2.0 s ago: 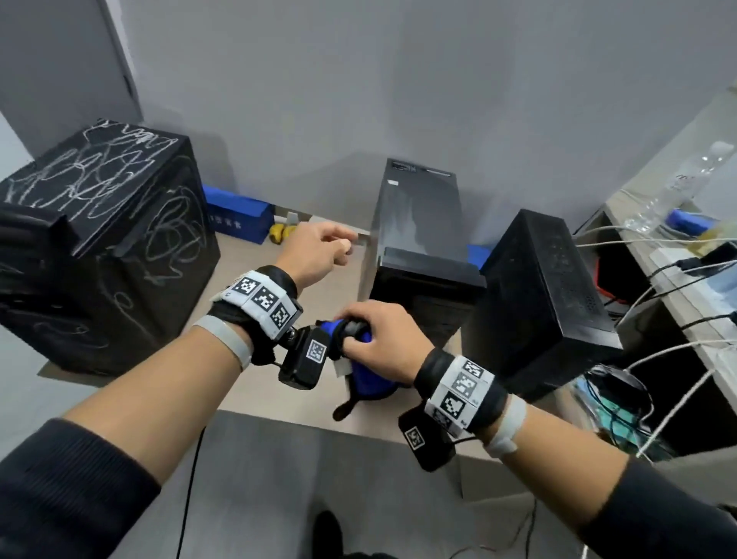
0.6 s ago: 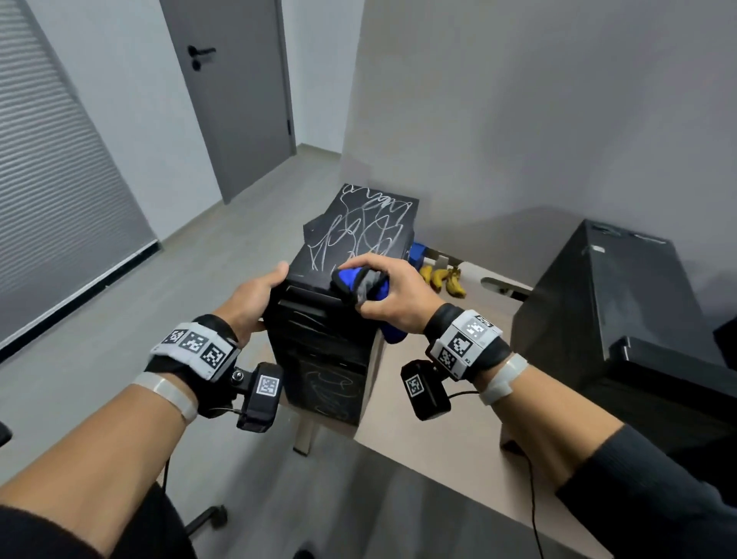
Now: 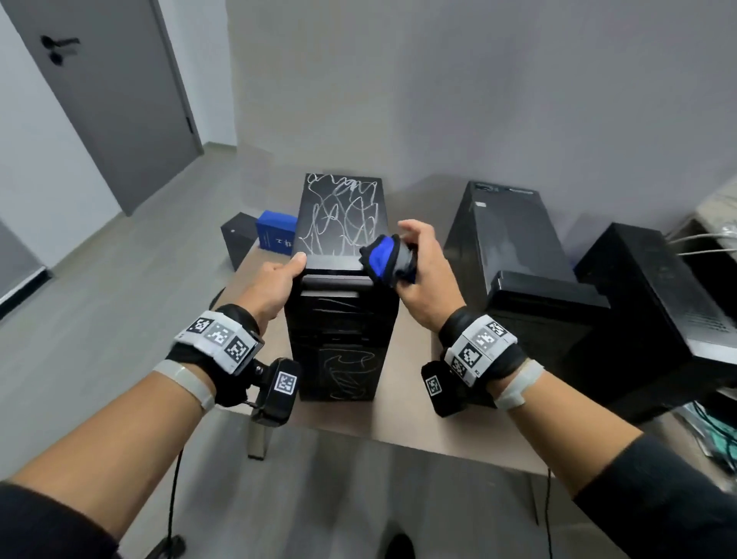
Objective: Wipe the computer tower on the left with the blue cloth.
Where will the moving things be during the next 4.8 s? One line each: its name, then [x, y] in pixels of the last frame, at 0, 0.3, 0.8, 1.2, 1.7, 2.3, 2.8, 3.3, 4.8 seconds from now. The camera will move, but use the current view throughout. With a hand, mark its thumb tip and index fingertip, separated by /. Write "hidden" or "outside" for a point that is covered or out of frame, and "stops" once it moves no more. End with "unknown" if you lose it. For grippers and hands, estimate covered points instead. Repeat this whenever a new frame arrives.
black computer tower with white scribbles: [341, 282] [324, 285] [321, 287] [326, 273] [321, 276] [320, 293] [328, 292] [327, 295] [333, 289]
blue and gray cloth: [387, 260] [381, 316] [352, 334] [300, 304] [309, 323] [355, 322] [377, 377] [373, 365] [340, 375]
left hand: [307, 249]/[306, 266] [333, 243]/[347, 245] [319, 218]/[351, 252] [318, 212]/[353, 251] [319, 208]/[357, 253] [325, 217]/[360, 255] [333, 232]/[359, 254] [342, 241]/[361, 257] [351, 268]/[359, 250]
right hand: [396, 279]/[395, 232] [394, 328]/[387, 304] [365, 337]/[353, 318] [318, 328]/[314, 287] [323, 333]/[313, 301] [375, 334]/[365, 293] [396, 384]/[372, 361] [374, 326]/[381, 343] [351, 358]/[349, 357]

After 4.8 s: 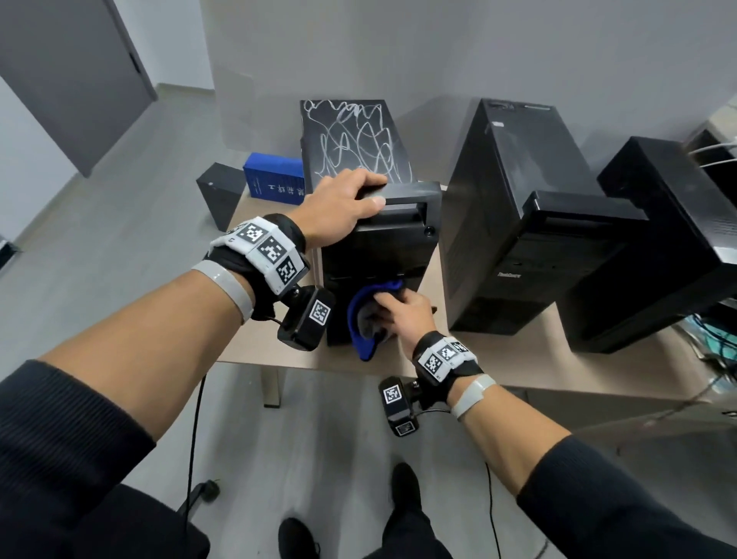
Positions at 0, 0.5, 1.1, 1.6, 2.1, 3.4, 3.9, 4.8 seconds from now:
black computer tower with white scribbles: [371, 221] [373, 218] [374, 218] [374, 222] [376, 230] [391, 255] [396, 256] [375, 239]
blue and gray cloth: [368, 317] [375, 314] [380, 312] [326, 357] [354, 341] [369, 345] [359, 380] [419, 290]
left hand: [381, 200]/[384, 180] [373, 196]/[386, 179] [375, 196]/[389, 179] [372, 195]/[386, 178] [398, 209]/[397, 186] [405, 237]/[412, 214] [418, 243]/[415, 222] [384, 231]/[388, 201]
right hand: [378, 299]/[377, 297] [394, 295]/[395, 291] [403, 291]/[406, 286] [361, 333]/[360, 334] [385, 329]/[382, 323] [359, 346]/[368, 338] [393, 356]/[383, 359] [443, 258]/[439, 255]

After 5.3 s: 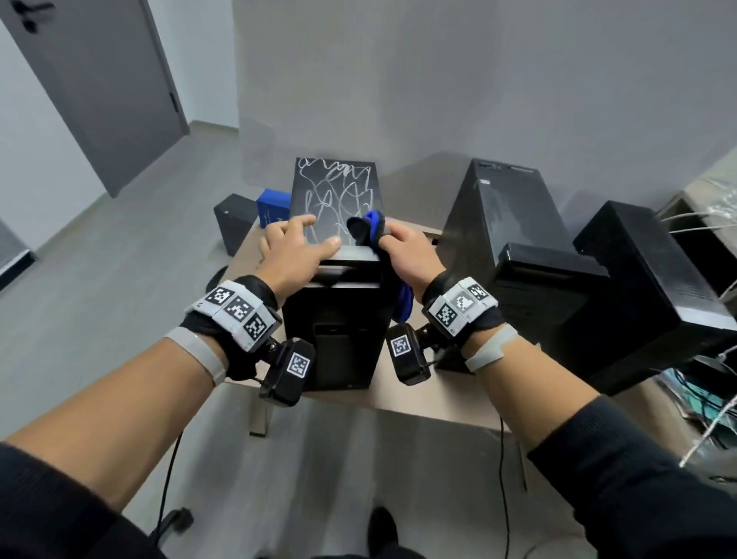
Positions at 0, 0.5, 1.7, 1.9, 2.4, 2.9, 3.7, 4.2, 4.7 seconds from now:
black computer tower with white scribbles: [336, 271] [334, 267] [335, 277] [332, 268] [337, 255] [350, 267] [342, 255] [344, 257] [340, 251]
blue and gray cloth: [371, 233] [350, 241] [345, 228] [354, 216] [320, 199] [348, 215] [390, 188] [390, 189] [349, 171]
left hand: [337, 241]/[318, 221] [303, 199]/[275, 192] [277, 168]/[260, 177] [266, 184]/[237, 186] [267, 176]/[236, 190] [272, 174]/[241, 192] [275, 179]/[238, 187] [280, 236]/[254, 198] [277, 234]/[253, 195]
right hand: [378, 242]/[366, 245] [353, 253]/[344, 251] [335, 269]/[314, 258] [337, 253]/[317, 235] [306, 225]/[288, 200] [321, 255]/[300, 228] [363, 206]/[360, 184] [369, 205]/[372, 181] [336, 191]/[337, 165]

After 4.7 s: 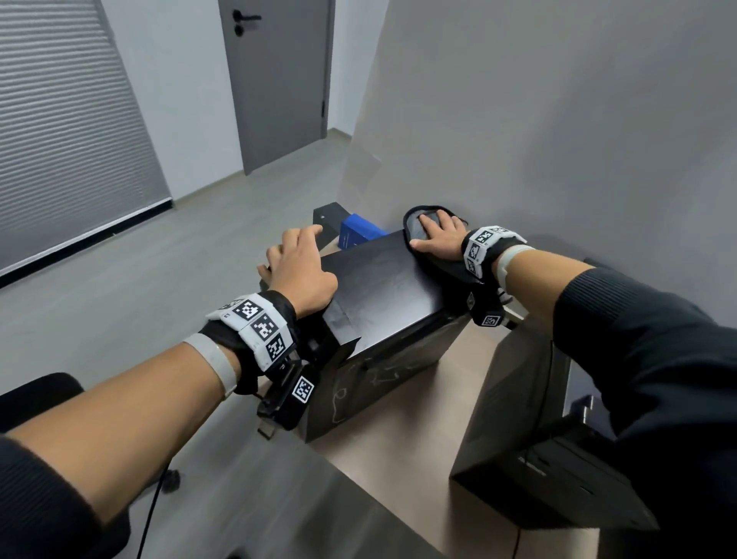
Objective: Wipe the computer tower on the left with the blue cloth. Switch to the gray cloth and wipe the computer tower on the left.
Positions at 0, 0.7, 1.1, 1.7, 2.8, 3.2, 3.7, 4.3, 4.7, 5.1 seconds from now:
black computer tower with white scribbles: [380, 317] [378, 335] [370, 343] [369, 335] [356, 337] [345, 363] [345, 363] [347, 330] [364, 322] [382, 345]
blue and gray cloth: [431, 228] [452, 269] [401, 275] [357, 334] [376, 347] [319, 226] [328, 288] [286, 262] [334, 321] [435, 377]
left hand: [321, 277]/[316, 230] [326, 223]/[311, 217] [325, 219]/[317, 217] [278, 200]/[299, 222] [312, 244]/[314, 238] [316, 165]/[344, 200] [325, 224]/[337, 223] [276, 242]/[281, 251] [309, 240]/[313, 235] [375, 284]/[326, 308]
right hand: [409, 245]/[421, 218] [422, 289]/[421, 260] [346, 306]/[321, 284] [356, 307]/[344, 292] [371, 311]/[368, 303] [306, 249]/[310, 205] [341, 229]/[320, 199] [305, 280]/[287, 268] [363, 344]/[344, 332] [438, 355]/[436, 363]

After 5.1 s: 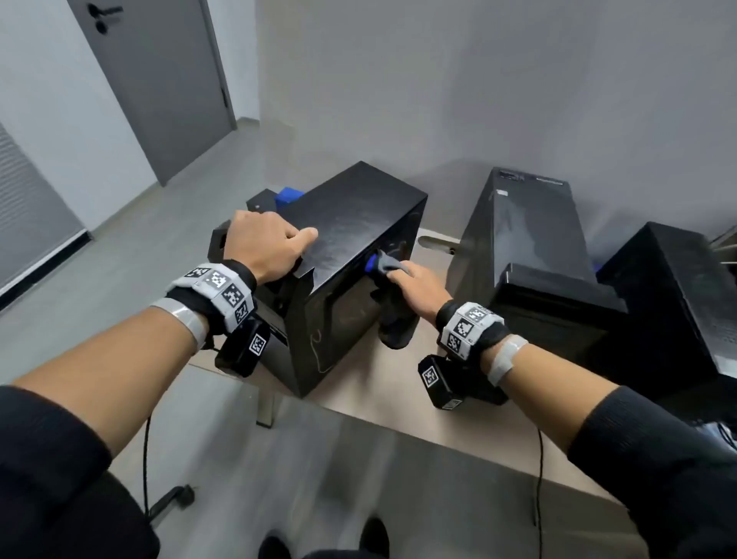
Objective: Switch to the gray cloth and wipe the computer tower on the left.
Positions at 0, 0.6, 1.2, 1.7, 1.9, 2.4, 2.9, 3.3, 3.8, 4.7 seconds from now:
black computer tower with white scribbles: [334, 271] [342, 264] [340, 265] [332, 280] [313, 288] [288, 288] [310, 297] [320, 310] [318, 313] [325, 313]
blue and gray cloth: [391, 294] [340, 304] [334, 327] [330, 305] [320, 312] [309, 315] [307, 329] [311, 335] [311, 341] [370, 341]
left hand: [314, 223]/[276, 254] [328, 228]/[286, 251] [326, 228]/[282, 252] [286, 215]/[248, 243] [250, 224]/[224, 262] [211, 247]/[192, 276] [227, 313]/[221, 330] [238, 349]/[234, 356] [233, 357]/[235, 361] [231, 343]/[237, 364]
right hand: [388, 274]/[390, 283] [335, 309]/[339, 300] [324, 327]/[329, 312] [318, 312]/[321, 299] [308, 321]/[309, 308] [300, 323]/[300, 312] [304, 338]/[305, 328] [316, 338]/[313, 329] [313, 341]/[322, 336] [370, 356]/[364, 347]

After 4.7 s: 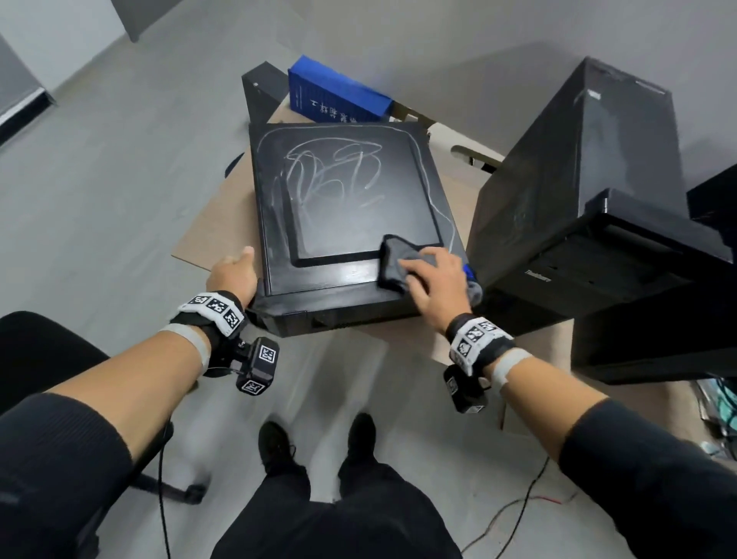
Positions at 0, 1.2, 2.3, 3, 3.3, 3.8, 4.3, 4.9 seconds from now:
blue and gray cloth: [405, 263] [333, 293] [432, 303] [441, 273] [427, 302] [376, 227] [308, 208] [309, 208]
left hand: [245, 248]/[251, 271] [246, 250]/[241, 263] [308, 253]/[248, 237] [304, 251]/[248, 238] [288, 241]/[245, 236] [254, 213]/[258, 233] [232, 178]/[276, 216] [237, 181]/[268, 213]
right hand: [405, 279]/[398, 268] [340, 311]/[326, 294] [458, 288]/[452, 286] [444, 251]/[458, 234] [434, 274]/[453, 255] [366, 222]/[369, 192] [295, 242]/[269, 217] [302, 241]/[271, 215]

